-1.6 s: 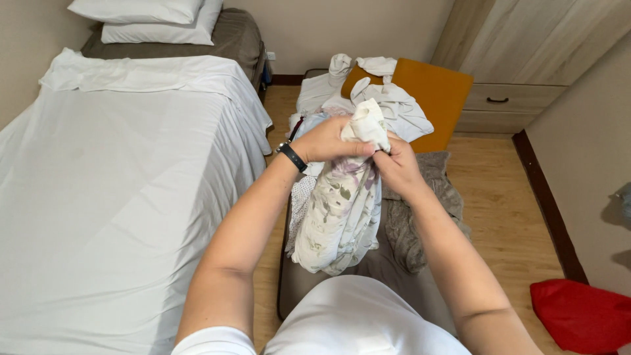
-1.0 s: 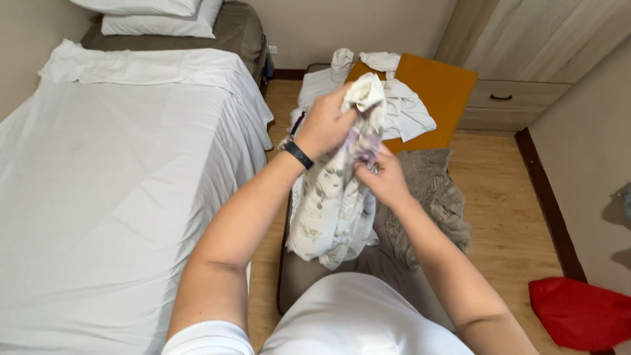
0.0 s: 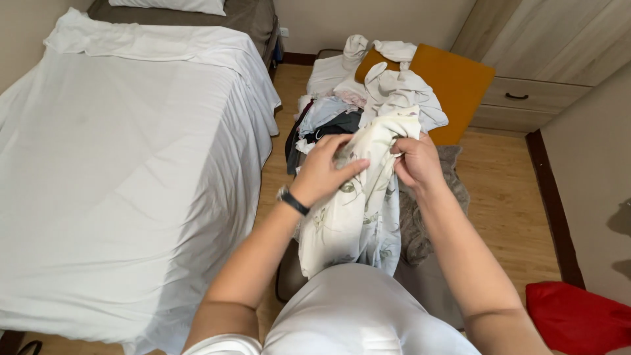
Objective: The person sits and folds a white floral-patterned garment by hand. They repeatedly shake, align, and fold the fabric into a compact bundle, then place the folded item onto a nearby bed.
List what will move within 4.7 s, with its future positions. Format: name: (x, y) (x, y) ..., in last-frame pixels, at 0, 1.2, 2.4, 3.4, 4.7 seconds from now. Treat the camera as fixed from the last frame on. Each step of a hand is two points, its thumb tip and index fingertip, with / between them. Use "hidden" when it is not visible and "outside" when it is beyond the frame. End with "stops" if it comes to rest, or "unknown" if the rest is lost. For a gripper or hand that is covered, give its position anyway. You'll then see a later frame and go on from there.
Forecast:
white floral-patterned fabric: (357, 197) (332, 184) (385, 157) (391, 164) (339, 191)
left hand: (370, 166)/(355, 138) (330, 118)/(331, 122) (324, 165)/(316, 165) (328, 151)/(318, 150) (260, 127)/(239, 118)
right hand: (392, 151)/(390, 129) (319, 216)/(341, 182) (463, 96)/(437, 80) (484, 110)/(455, 86) (390, 140)/(395, 129)

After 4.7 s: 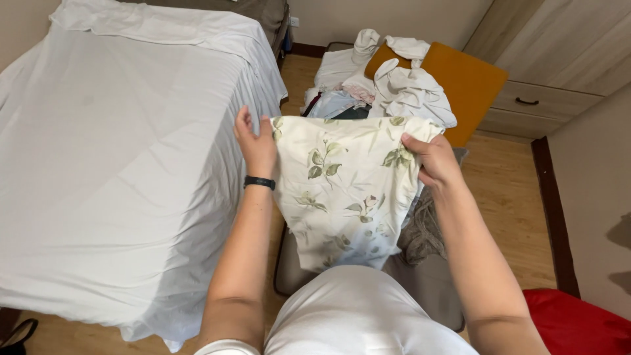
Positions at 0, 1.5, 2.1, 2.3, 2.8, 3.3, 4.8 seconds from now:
white floral-patterned fabric: (343, 187) (343, 207) (343, 196) (344, 204) (346, 190) (336, 190) (333, 164)
left hand: (266, 119)/(245, 109) (355, 164)/(344, 156) (356, 158)/(345, 154) (355, 163)/(343, 159) (357, 144)/(353, 136) (356, 128)/(356, 125) (280, 96)/(282, 99)
right hand: (398, 137)/(403, 126) (354, 143)/(362, 136) (357, 139)/(364, 132) (356, 142)/(363, 136) (371, 122)/(385, 112) (357, 140)/(366, 103) (392, 129)/(404, 99)

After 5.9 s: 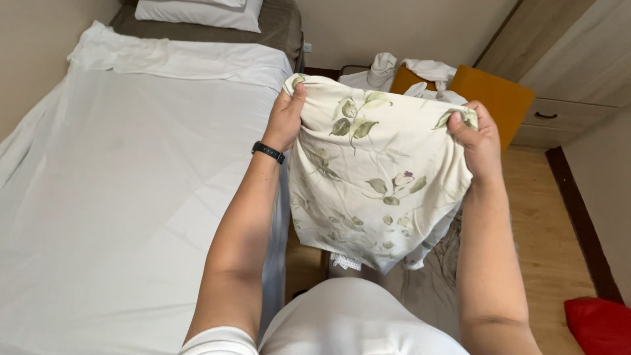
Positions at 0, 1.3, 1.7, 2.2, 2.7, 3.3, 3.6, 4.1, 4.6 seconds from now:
white floral-patterned fabric: (373, 170) (325, 191) (323, 155) (293, 124) (261, 109) (267, 91) (269, 84) (265, 49) (261, 22)
left hand: (300, 83)/(306, 73) (320, 82)/(327, 76) (302, 141)/(300, 101) (285, 103)/(289, 93) (230, 56)/(235, 61) (240, 66)/(245, 55) (249, 37)/(244, 20) outside outside
right hand: (450, 112)/(457, 114) (332, 141)/(330, 131) (357, 93)/(354, 84) (346, 33)/(338, 29) (279, 95)/(293, 91) (304, 35)/(296, 46) (293, 23)/(302, 41) (254, 4)/outside outside

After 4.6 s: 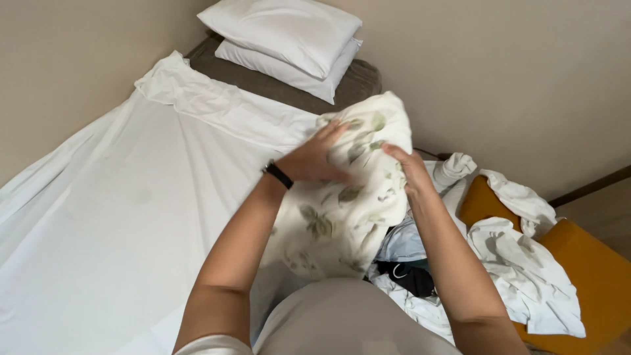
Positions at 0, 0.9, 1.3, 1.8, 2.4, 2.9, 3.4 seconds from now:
white floral-patterned fabric: (345, 187) (360, 121) (359, 104) (350, 119) (321, 115) (326, 125) (310, 143)
left hand: (358, 182)/(353, 121) (356, 145)/(335, 88) (335, 65)/(320, 68) (327, 77)/(331, 81) (314, 83)/(310, 92) (317, 91)/(315, 104) (301, 127)/(294, 126)
right hand: (381, 145)/(386, 146) (379, 141)/(382, 141) (369, 120)/(371, 121) (363, 118)/(365, 120) (317, 112)/(341, 94) (326, 113)/(336, 100) (326, 137)/(327, 135)

